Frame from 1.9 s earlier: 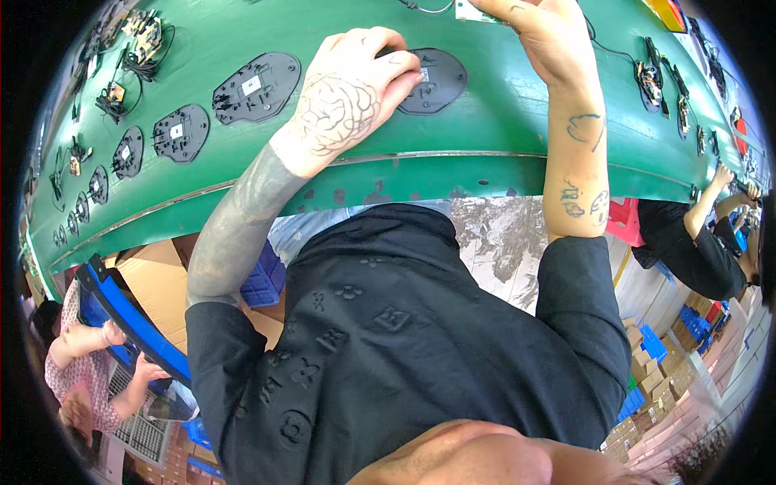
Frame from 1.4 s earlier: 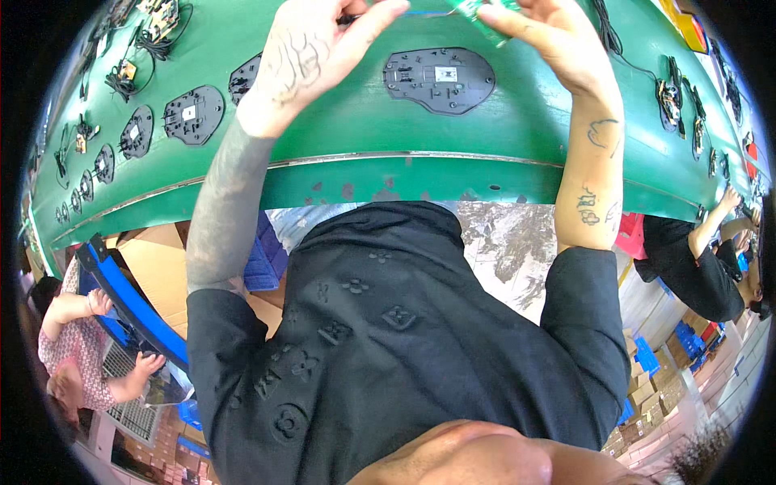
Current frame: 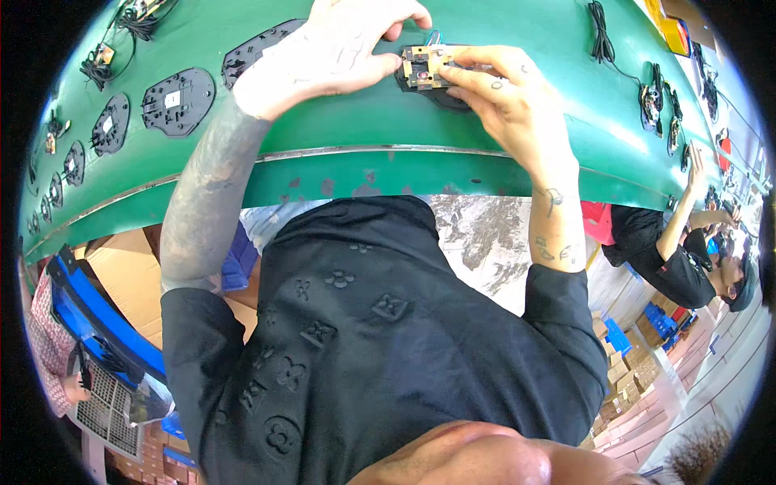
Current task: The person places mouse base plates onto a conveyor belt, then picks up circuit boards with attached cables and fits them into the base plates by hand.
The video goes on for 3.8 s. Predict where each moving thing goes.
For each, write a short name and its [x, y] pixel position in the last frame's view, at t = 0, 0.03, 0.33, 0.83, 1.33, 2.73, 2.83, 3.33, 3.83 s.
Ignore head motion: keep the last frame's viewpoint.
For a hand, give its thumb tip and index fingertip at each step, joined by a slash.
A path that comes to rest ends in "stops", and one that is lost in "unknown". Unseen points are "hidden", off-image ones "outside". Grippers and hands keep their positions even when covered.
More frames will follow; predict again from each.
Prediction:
black mouse base plate: [446, 80] [446, 80] [446, 80] [446, 80] [446, 80] [451, 69] [451, 70] [448, 48] hidden
black mouse base plate: [261, 57] [261, 57] [261, 57] [261, 57] [261, 57] [261, 57] [261, 57] [283, 47] [328, 51]
circuit board with black cable: [433, 68] [433, 66] [431, 66] [428, 60] [446, 62] [441, 57] [441, 58] [432, 32] hidden
left hand: [393, 65]/[417, 40] [393, 66]/[417, 39] [393, 73]/[414, 46] [407, 74]/[423, 37] [406, 78]/[407, 41] [375, 56]/[383, 45] [379, 54]/[384, 45] [355, 69]/[361, 15] [203, 101]/[169, 70]
right hand: [460, 89]/[440, 66] [461, 88]/[439, 66] [474, 98]/[449, 74] [459, 87]/[442, 67] [463, 84]/[451, 58] [467, 69]/[474, 59] [467, 69]/[474, 58] [415, 73]/[412, 49] outside

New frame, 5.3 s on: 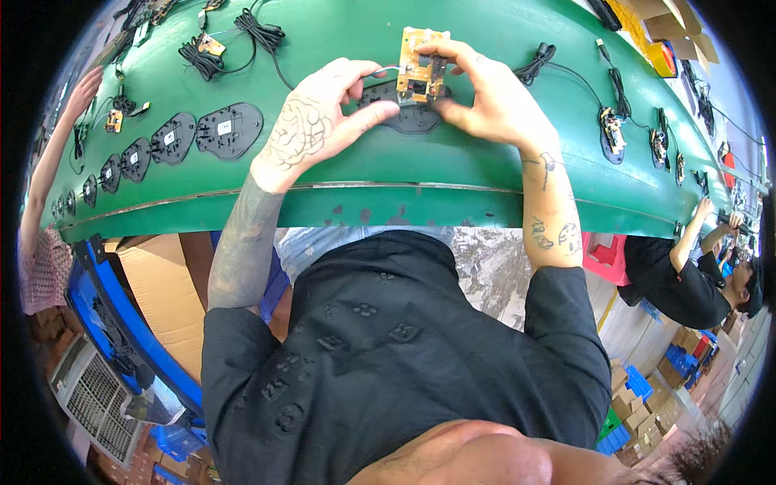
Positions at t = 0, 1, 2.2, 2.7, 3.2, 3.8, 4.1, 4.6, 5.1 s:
circuit board with black cable: [422, 65] [420, 63] [387, 102] [386, 100] [392, 99] stops
left hand: [391, 108]/[378, 74] [362, 95]/[349, 87] [358, 97]/[377, 77] [366, 110]/[379, 77] [384, 113]/[377, 82] [382, 116]/[374, 85] [352, 100]/[354, 75] [353, 100]/[355, 93] [359, 101]/[361, 93]
right hand: [437, 98]/[420, 49] [422, 71]/[426, 46] [416, 124]/[399, 105] [424, 120]/[410, 103] [426, 119]/[419, 103] [426, 101]/[431, 89] [429, 101]/[432, 86] [425, 108]/[426, 86] [425, 109]/[423, 89]

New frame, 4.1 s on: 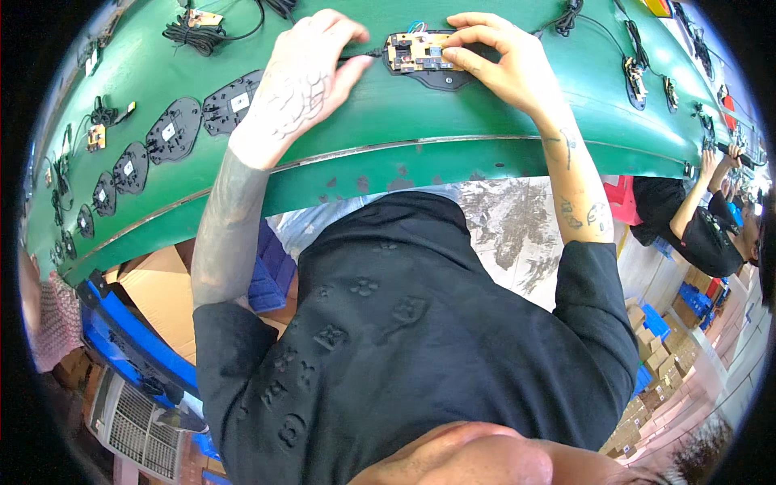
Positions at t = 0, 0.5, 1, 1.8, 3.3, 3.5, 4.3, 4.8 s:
black mouse base plate: [436, 61] [439, 60] [440, 60] [443, 58] [532, 31] stops
circuit board with black cable: [422, 52] [426, 51] [425, 52] [426, 51] [528, 20] stops
circuit board with black cable: [204, 19] [204, 19] [204, 19] [204, 19] [204, 19] [204, 19] outside outside
left hand: [371, 56]/[370, 30] [370, 57]/[371, 49] [378, 57]/[379, 48] [376, 58]/[378, 46] [199, 135]/[173, 107] [192, 136]/[163, 112] [291, 94]/[265, 53] [282, 34]/[275, 28]
right hand: [451, 52]/[451, 37] [449, 59]/[446, 37] [449, 60]/[443, 40] [450, 56]/[441, 36] [200, 29]/outside outside outside [334, 7]/outside

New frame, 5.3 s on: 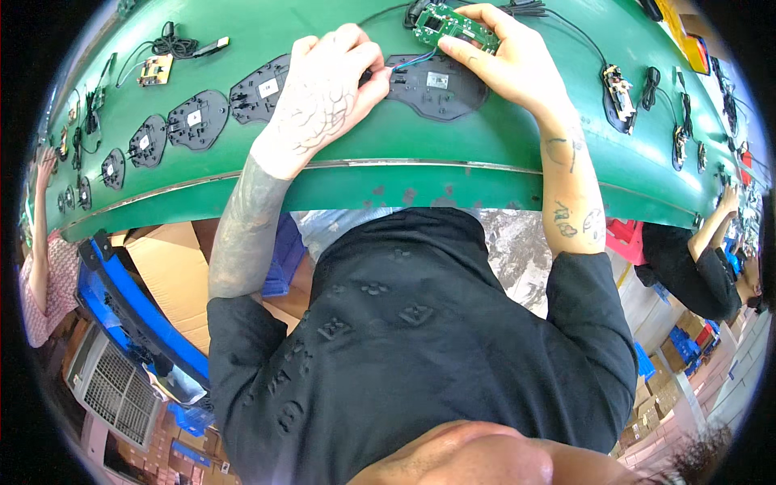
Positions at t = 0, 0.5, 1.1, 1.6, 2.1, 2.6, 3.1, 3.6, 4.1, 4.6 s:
black mouse base plate: [436, 85] [436, 85] [436, 85] [436, 85] [436, 85] [436, 85] [436, 85] [478, 93] [482, 95] hidden
black mouse base plate: [264, 90] [264, 90] [264, 90] [264, 90] [264, 90] [264, 90] [264, 90] [264, 90] [264, 90] [314, 85]
circuit board with black cable: [455, 29] [456, 20] [429, 77] [434, 79] [434, 78] [430, 77] [448, 79] [464, 83] [464, 83] hidden
left hand: [388, 75]/[375, 71] [399, 77]/[395, 62] [401, 60]/[418, 49] [407, 91]/[408, 64] [415, 98]/[410, 62] [411, 88]/[413, 53] [432, 96]/[433, 60] [413, 79]/[414, 69] [417, 77]/[418, 72] [367, 84]/[354, 48]
right hand: [451, 40]/[461, 20] [459, 32]/[476, 14] [456, 103]/[438, 77] [471, 107]/[437, 82] [477, 101]/[440, 77] [468, 94]/[443, 69] [474, 89]/[476, 74] [484, 106]/[485, 78] [473, 110]/[467, 81] [500, 59]/[500, 39]

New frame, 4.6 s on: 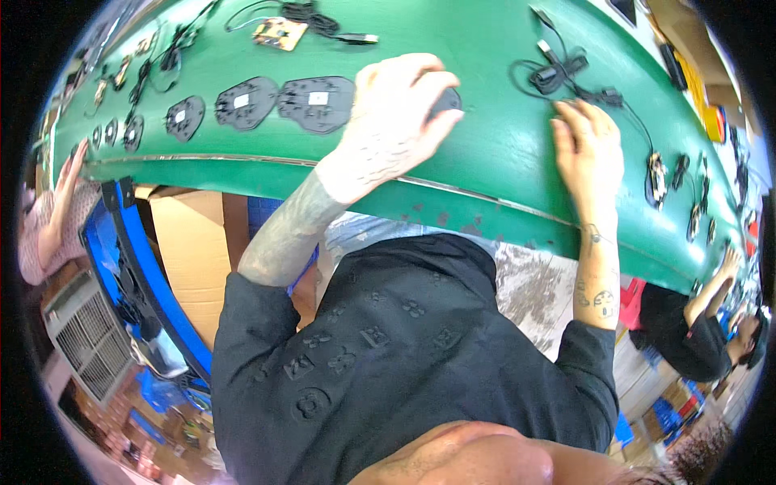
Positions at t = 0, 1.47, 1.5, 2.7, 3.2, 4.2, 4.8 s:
black mouse base plate: [418, 103] [459, 116] stops
circuit board with black cable: [280, 33] [451, 62] [449, 63] [420, 104] [433, 106] [442, 108] [456, 110]
left hand: [452, 117]/[451, 82] [393, 77]/[382, 68] [390, 80]/[378, 73] [394, 100]/[412, 79] [404, 110]/[420, 86] [426, 128]/[426, 98] [440, 123]/[440, 94]
right hand: [557, 121]/[561, 104] [461, 73]/[453, 56] [457, 75]/[450, 60] [459, 121]/[433, 104] [473, 125]/[446, 109] [482, 128]/[457, 114] [484, 119]/[486, 106]

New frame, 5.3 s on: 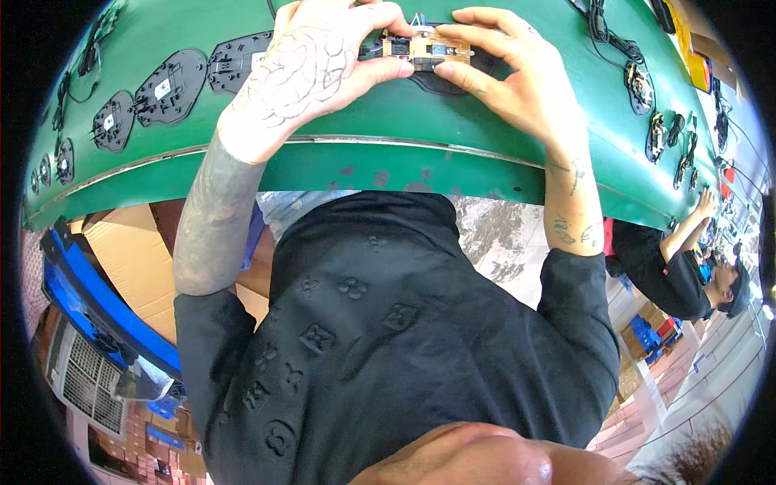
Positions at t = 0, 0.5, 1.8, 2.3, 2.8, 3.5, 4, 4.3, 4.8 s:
black mouse base plate: [438, 63] [450, 57] [596, 48] stops
circuit board with black cable: [426, 48] [439, 46] [596, 37] stops
circuit board with black cable: hidden hidden [137, 9] outside outside outside outside stops
left hand: [398, 71]/[402, 31] [367, 47]/[369, 37] unknown
right hand: [452, 58]/[458, 21] [457, 67]/[458, 33] outside outside outside [341, 15]/outside [358, 13]/outside [369, 12]/outside outside

